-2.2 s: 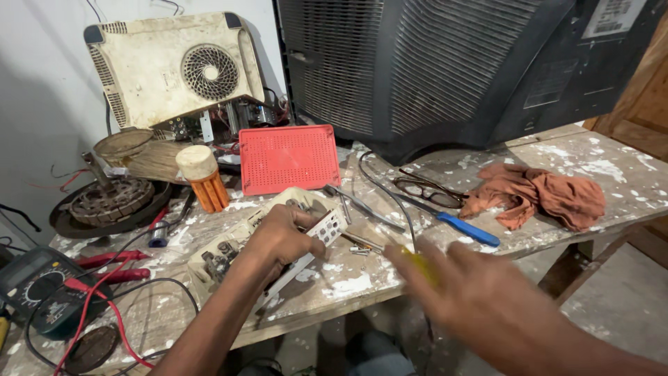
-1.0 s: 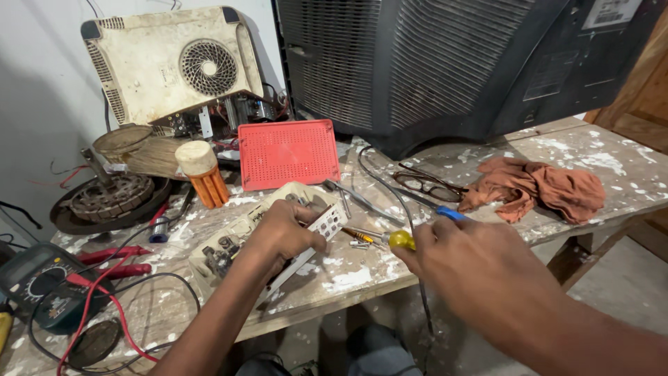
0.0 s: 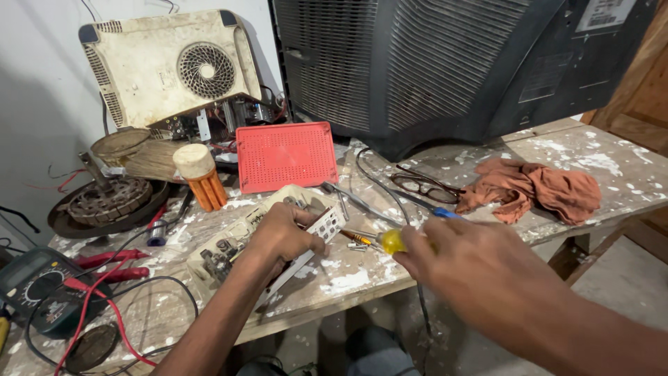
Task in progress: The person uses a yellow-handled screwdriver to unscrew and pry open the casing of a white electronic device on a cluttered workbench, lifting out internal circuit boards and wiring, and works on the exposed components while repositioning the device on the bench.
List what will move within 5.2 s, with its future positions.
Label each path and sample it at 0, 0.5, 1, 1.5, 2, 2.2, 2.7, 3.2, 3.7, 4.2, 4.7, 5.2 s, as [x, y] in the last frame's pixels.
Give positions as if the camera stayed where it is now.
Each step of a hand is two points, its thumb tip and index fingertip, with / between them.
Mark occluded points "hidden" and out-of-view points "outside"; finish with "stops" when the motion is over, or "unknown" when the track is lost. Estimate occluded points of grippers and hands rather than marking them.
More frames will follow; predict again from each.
left hand: [324, 252]/[323, 222] [321, 250]/[322, 224] [320, 248]/[323, 222] [320, 248]/[322, 220] [319, 247]/[320, 221] [317, 243]/[319, 221] [318, 245]/[321, 221] [317, 240]/[320, 220] stops
right hand: [431, 275]/[400, 231] [422, 268]/[417, 236] [448, 267]/[430, 238] [424, 271]/[425, 235] [430, 273]/[412, 239] [416, 271]/[405, 225] [429, 276]/[414, 230] [418, 270]/[418, 234] [418, 270]/[416, 236] [433, 271]/[417, 238] [428, 274]/[415, 243] [428, 268]/[422, 239]

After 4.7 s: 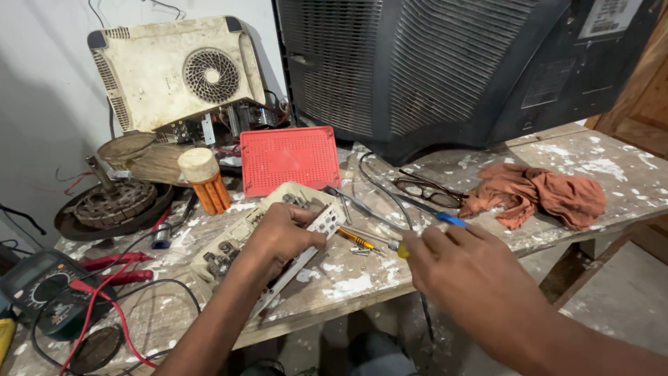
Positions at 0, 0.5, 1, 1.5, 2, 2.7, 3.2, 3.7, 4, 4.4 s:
yellow-handled screwdriver: [404, 249] [405, 245] [402, 237] [410, 230] [418, 220] [371, 216] [372, 213] [366, 207] [364, 222] [373, 215]
right hand: [431, 278]/[418, 247] [431, 272]/[425, 244] [435, 269]/[397, 223] [435, 252]/[411, 211] [431, 240]/[417, 197] [342, 223]/[344, 227] [340, 222]/[347, 230] [342, 224]/[348, 226] [343, 229]/[351, 219] [344, 220]/[348, 229]

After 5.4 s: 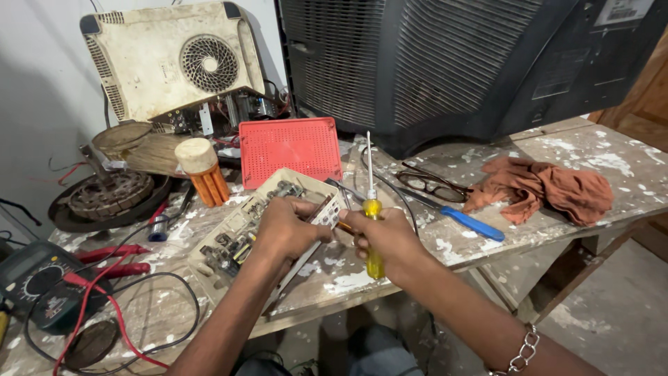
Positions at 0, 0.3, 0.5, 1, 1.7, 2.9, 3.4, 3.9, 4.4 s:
yellow-handled screwdriver: [372, 208] [354, 220] [362, 212] [359, 205] [366, 207] [363, 206] [367, 211] [356, 212] [364, 209]
right hand: [341, 215]/[348, 225] [340, 220]/[349, 215] [339, 213]/[354, 212] [343, 222]/[352, 227] [343, 214]/[349, 226] [342, 218]/[348, 225] [342, 217]/[353, 231] [340, 220]/[351, 219] [339, 218]/[346, 227]

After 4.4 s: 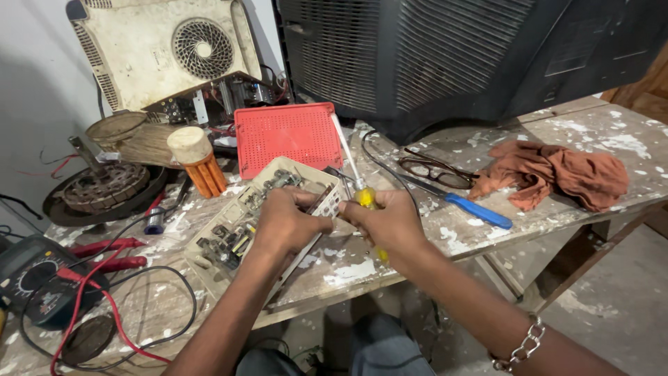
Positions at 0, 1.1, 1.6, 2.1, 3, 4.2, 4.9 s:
right hand: [340, 207]/[348, 216] [339, 206]/[347, 212] [342, 200]/[346, 218] [348, 211]/[357, 207] [352, 209]/[361, 207] [346, 200]/[350, 212] [348, 204]/[352, 214]

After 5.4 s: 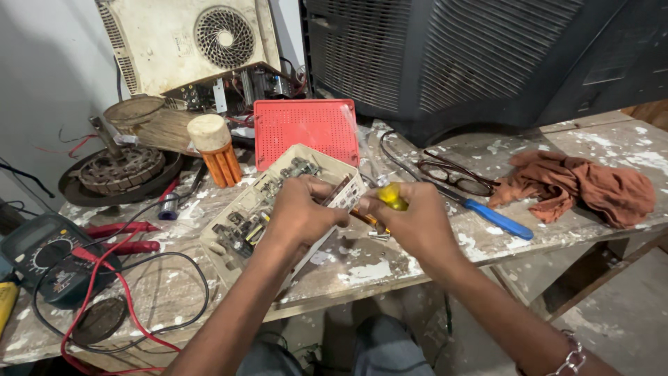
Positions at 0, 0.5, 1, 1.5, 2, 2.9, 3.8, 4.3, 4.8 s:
yellow-handled screwdriver: [388, 193] [385, 194] [386, 196] [380, 191] [385, 198] [423, 208] [421, 197] stops
white electronic device casing: [280, 213] [280, 215] [280, 214] [281, 215] [279, 212] [268, 200] stops
left hand: [345, 221]/[341, 201] [345, 224]/[342, 201] [347, 223]/[342, 200] [346, 226]/[339, 205] [344, 219]/[342, 195] [324, 194]/[324, 165] [327, 193]/[322, 161] [328, 196]/[323, 168] [328, 196]/[323, 171]
right hand: [362, 201]/[368, 206] [363, 202]/[366, 211] [364, 203]/[364, 214] [364, 205]/[370, 204] [374, 211]/[375, 213] [440, 236]/[423, 192] [452, 220]/[437, 188] [444, 211]/[438, 188] [431, 214]/[427, 201]

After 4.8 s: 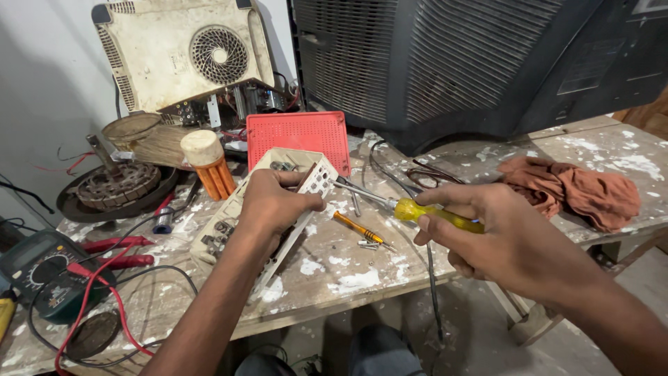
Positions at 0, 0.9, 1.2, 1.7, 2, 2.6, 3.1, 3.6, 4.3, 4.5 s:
yellow-handled screwdriver: [407, 210] [410, 215] [412, 206] [410, 224] [409, 218] [415, 220] [413, 222] [414, 217] [411, 207] [415, 206]
right hand: [418, 223]/[416, 209] [429, 232]/[417, 207] [438, 226]/[421, 199] [429, 238]/[429, 222] [423, 243]/[413, 205] [421, 241]/[428, 214] [417, 241]/[428, 222] [419, 233]/[431, 216] [430, 227]/[417, 201] [434, 222]/[450, 200]

